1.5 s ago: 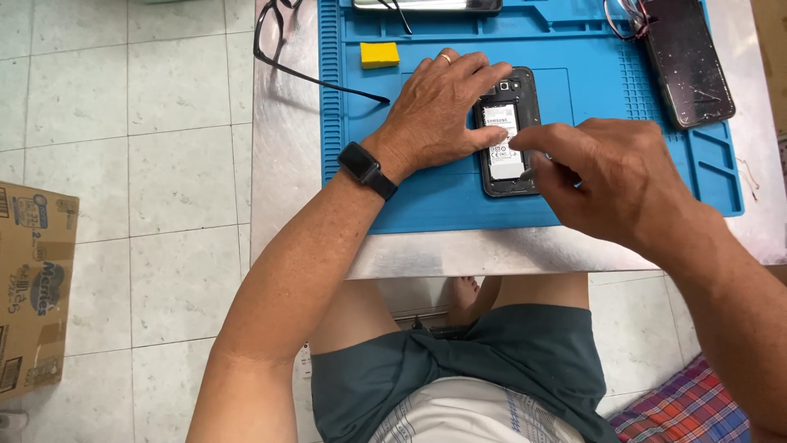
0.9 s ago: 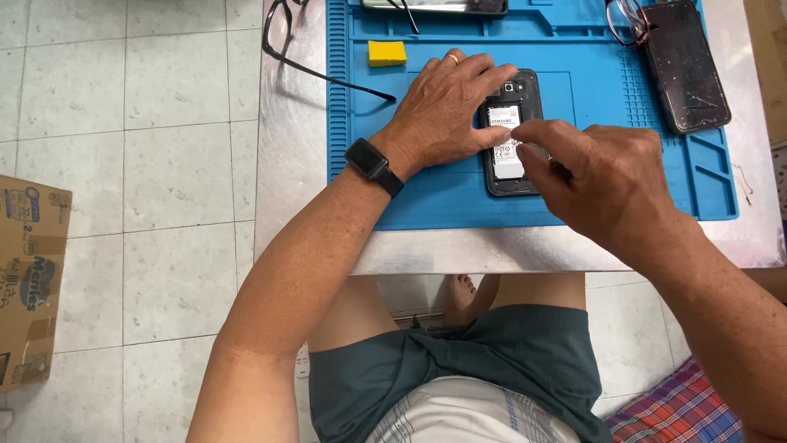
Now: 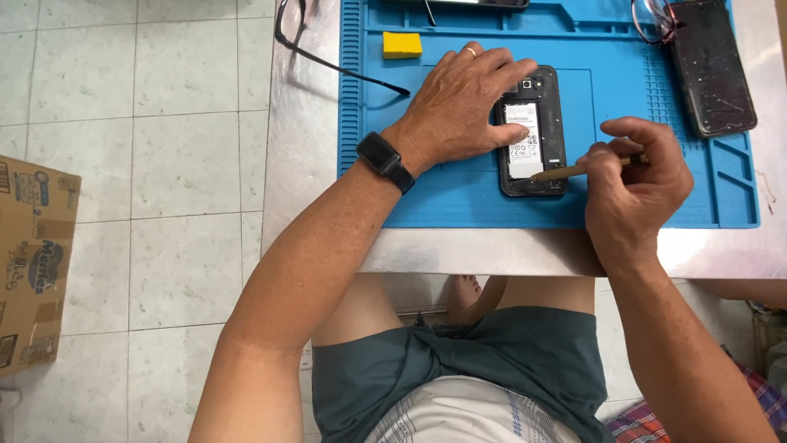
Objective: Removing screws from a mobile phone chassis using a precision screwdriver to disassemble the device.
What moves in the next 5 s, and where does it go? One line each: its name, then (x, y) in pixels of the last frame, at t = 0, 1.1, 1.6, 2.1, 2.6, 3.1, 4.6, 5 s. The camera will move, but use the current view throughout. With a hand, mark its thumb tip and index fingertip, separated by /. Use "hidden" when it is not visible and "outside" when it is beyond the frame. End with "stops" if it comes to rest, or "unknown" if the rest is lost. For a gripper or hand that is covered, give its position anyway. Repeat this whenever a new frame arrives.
brown precision screwdriver: (580, 169) hidden (538, 162) (548, 162) (550, 164) (549, 157) (566, 82) (550, 71)
left hand: (524, 133)/(532, 65) (537, 129)/(531, 70) (522, 136)/(530, 72) (525, 130)/(529, 72) (525, 128)/(529, 73) (534, 132)/(531, 72) (481, 74)/(517, 48) (485, 88)/(515, 46)
right hand: (611, 152)/(607, 129) (527, 152)/(495, 143) (521, 157)/(507, 132) (541, 156)/(509, 130) (535, 166)/(511, 137) (544, 167)/(517, 116) (597, 44)/(594, 30) (579, 36)/(571, 20)

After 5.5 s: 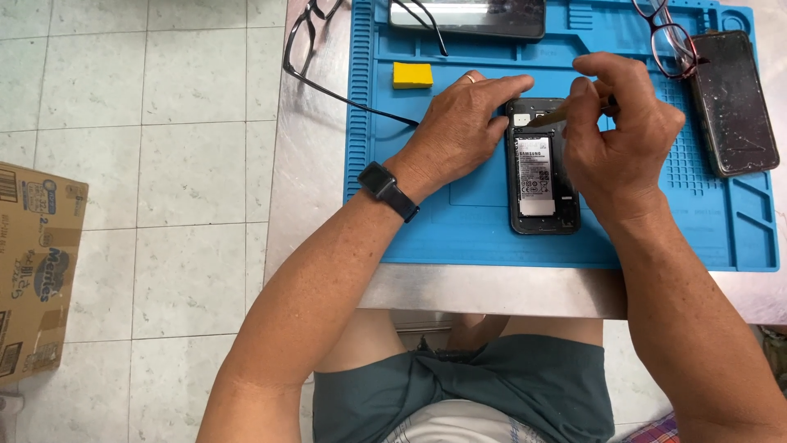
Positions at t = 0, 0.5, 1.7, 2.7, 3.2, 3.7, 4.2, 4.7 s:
brown precision screwdriver: (563, 113) (544, 99) (541, 91) hidden hidden (537, 96) (545, 91) (538, 93)
left hand: (502, 120)/(530, 77) (497, 117)/(530, 79) (505, 118)/(524, 93) (503, 118)/(513, 108) (502, 116)/(505, 114) (501, 118)/(514, 112) (512, 119)/(526, 110) (508, 118)/(511, 129)
right hand: (589, 83)/(581, 70) (558, 51)/(544, 44) (543, 88)/(529, 21) (534, 98)/(512, 40) (523, 83)/(515, 30) (529, 84)/(532, 3) (540, 87)/(528, 21) (534, 79)/(527, 36)

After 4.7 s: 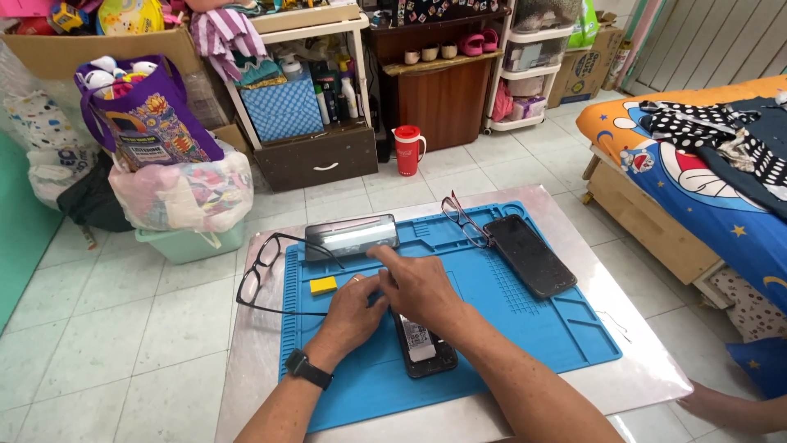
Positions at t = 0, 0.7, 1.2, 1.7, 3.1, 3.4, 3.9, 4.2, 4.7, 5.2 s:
brown precision screwdriver: (391, 278) (392, 295) (397, 282) stops
right hand: (387, 271)/(371, 252) (388, 289)/(375, 288) (385, 280)/(375, 259) (386, 282)/(373, 264) (393, 281)/(370, 250) (391, 284)/(370, 254) (394, 283)/(372, 255) stops

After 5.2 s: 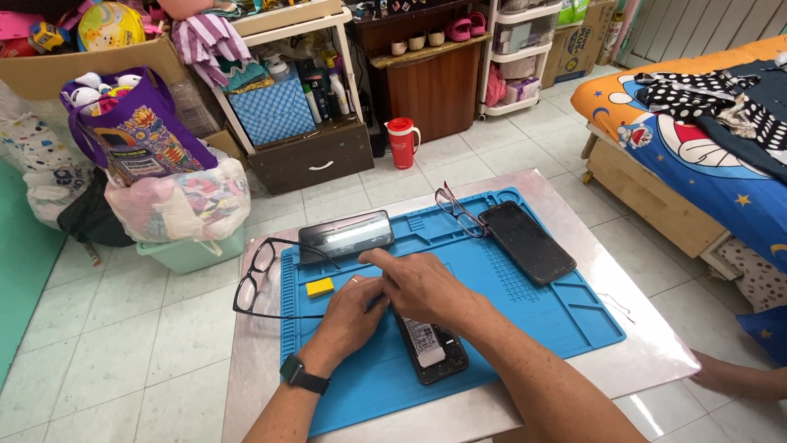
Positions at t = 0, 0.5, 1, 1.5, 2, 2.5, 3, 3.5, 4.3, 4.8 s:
left hand: (386, 295)/(396, 299) (385, 297)/(395, 302) (385, 293)/(393, 284) (383, 292)/(392, 289) (384, 289)/(392, 291) (387, 306)/(391, 290) (380, 292)/(393, 292) (382, 299)/(393, 258) (382, 296)/(371, 251) (383, 298)/(384, 265)
right hand: (392, 280)/(362, 259) (383, 277)/(363, 259) (396, 258)/(380, 236) (393, 254)/(379, 240) (389, 253)/(377, 241) (371, 273)/(359, 255) (383, 274)/(363, 238) (387, 268)/(370, 245) (376, 276)/(359, 251) (372, 278)/(358, 242)

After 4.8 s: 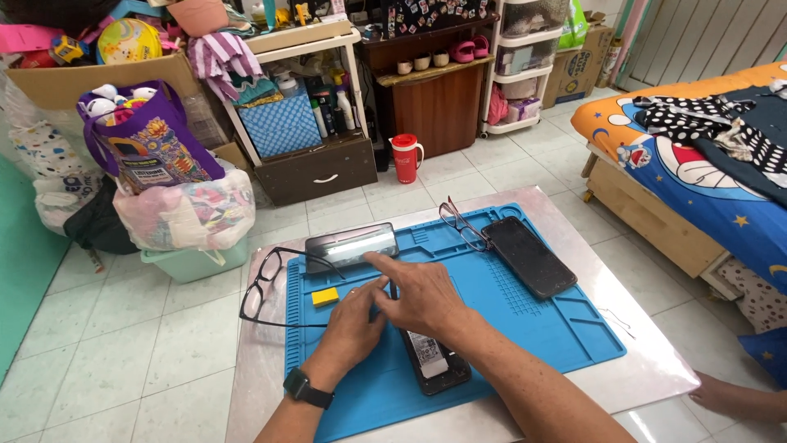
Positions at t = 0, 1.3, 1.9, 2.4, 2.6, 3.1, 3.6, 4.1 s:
left hand: (387, 310)/(388, 277) (389, 319)/(375, 266) (387, 307)/(393, 276) (378, 313)/(388, 275) (382, 312)/(399, 282) (376, 313)/(397, 282) (381, 311)/(389, 273) (383, 305)/(393, 275)
right hand: (377, 289)/(365, 253) (394, 276)/(388, 279) (379, 281)/(369, 284) (384, 282)/(370, 279) (387, 279)/(376, 271) (382, 287)/(370, 276) stops

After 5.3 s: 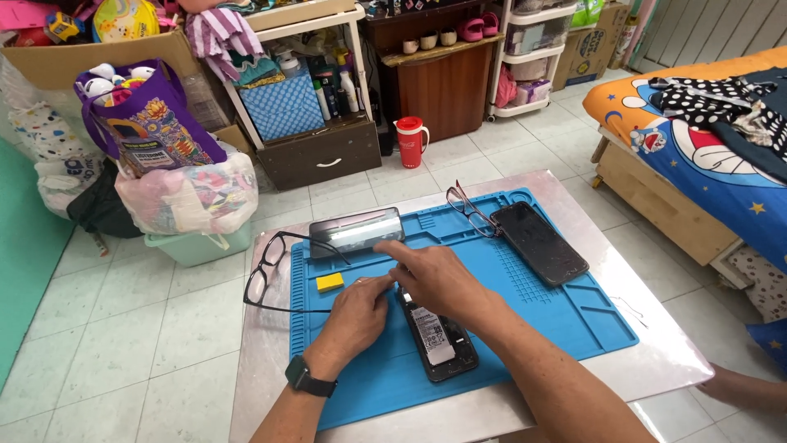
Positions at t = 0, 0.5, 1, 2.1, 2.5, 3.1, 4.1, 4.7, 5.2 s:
left hand: (382, 298)/(394, 279) (381, 295)/(395, 285) (382, 296)/(397, 284) (385, 297)/(399, 287) (383, 298)/(400, 292) (385, 297)/(403, 293) (388, 296)/(399, 260) (392, 292)/(403, 264) (390, 286)/(397, 285)
right hand: (399, 269)/(376, 246) (396, 270)/(376, 245) (398, 268)/(374, 244) (397, 264)/(382, 244) (391, 267)/(381, 255) (396, 268)/(374, 245) (396, 262)/(389, 257) (403, 257)/(391, 248) (390, 262)/(393, 239)

